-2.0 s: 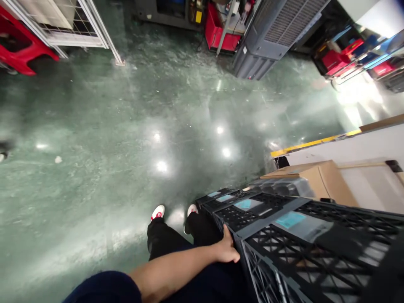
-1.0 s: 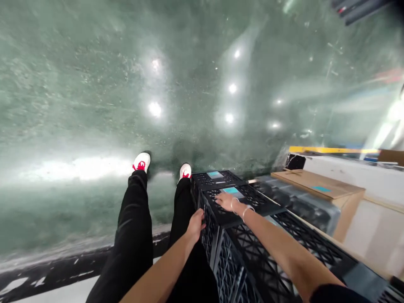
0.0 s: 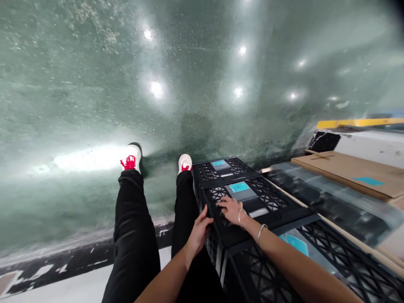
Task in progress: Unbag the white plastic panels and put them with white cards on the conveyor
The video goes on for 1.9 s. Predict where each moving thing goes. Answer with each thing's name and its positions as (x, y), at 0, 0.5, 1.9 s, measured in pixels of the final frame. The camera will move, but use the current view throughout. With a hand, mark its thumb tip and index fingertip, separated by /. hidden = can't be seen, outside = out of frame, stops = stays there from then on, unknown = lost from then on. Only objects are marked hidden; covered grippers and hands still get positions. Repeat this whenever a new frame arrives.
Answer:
left hand: (211, 221)/(207, 206) (211, 216)/(208, 206) (210, 205)/(210, 207)
right hand: (222, 210)/(215, 205) (219, 211)/(212, 207) (218, 196)/(213, 196)

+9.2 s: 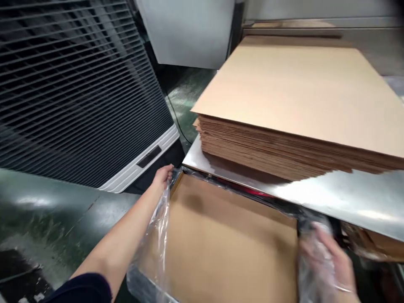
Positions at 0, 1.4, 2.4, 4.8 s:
clear plastic liner bag: (224, 248) (208, 267) (213, 265) (209, 244)
left hand: (176, 167)/(174, 169) (181, 244)/(192, 235) (217, 289)/(229, 294) (219, 226)/(228, 239)

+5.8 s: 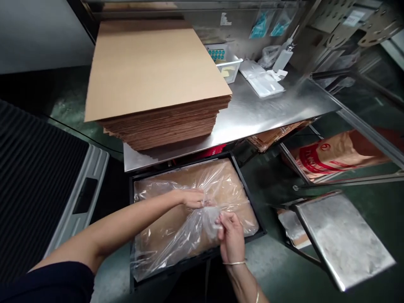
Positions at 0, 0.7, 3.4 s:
clear plastic liner bag: (193, 217) (192, 214) (181, 221)
left hand: (211, 207)/(208, 211) (200, 199)/(200, 202) (188, 225)/(190, 225)
right hand: (216, 216)/(214, 220) (204, 206)/(198, 216) unknown

